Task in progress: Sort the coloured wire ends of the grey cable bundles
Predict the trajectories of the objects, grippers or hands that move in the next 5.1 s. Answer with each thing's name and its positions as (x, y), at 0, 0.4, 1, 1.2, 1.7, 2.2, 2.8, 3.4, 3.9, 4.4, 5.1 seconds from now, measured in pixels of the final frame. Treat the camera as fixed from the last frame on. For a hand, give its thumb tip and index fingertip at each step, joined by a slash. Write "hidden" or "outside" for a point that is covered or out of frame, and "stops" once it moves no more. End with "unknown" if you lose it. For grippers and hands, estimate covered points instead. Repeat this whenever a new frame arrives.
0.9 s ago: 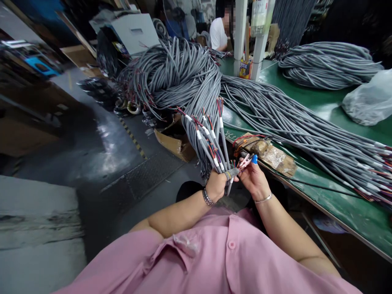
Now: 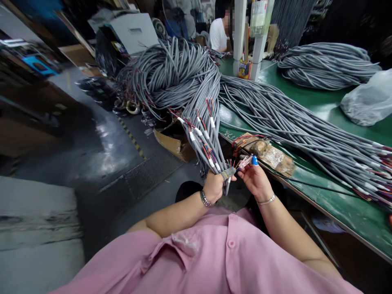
bundle of grey cables with coloured wire ends: (207, 147) (209, 149) (206, 150) (205, 150) (208, 149) (204, 151) (203, 154) (202, 159) (180, 166) (173, 154) (212, 152)
single grey cable: hidden hidden hidden hidden hidden hidden hidden (223, 174) (217, 209) (222, 201) (226, 204)
left hand: (234, 169)/(234, 174) (237, 170)/(236, 175) (232, 171)/(230, 174) (234, 169)/(231, 172) (236, 169)/(234, 171) (230, 173)/(227, 174) (230, 177)/(228, 175) (226, 198)/(226, 189) (205, 203)/(209, 195) (201, 182)/(209, 173) (237, 181)/(234, 179)
right hand: (254, 158)/(247, 161) (251, 158)/(247, 159) (251, 159)/(244, 160) (254, 158)/(245, 161) (250, 156)/(246, 157) (259, 161)/(250, 165) (239, 178)/(237, 176) (231, 192)/(230, 174) (236, 201)/(227, 197) (238, 197)/(232, 193) (224, 195)/(225, 198)

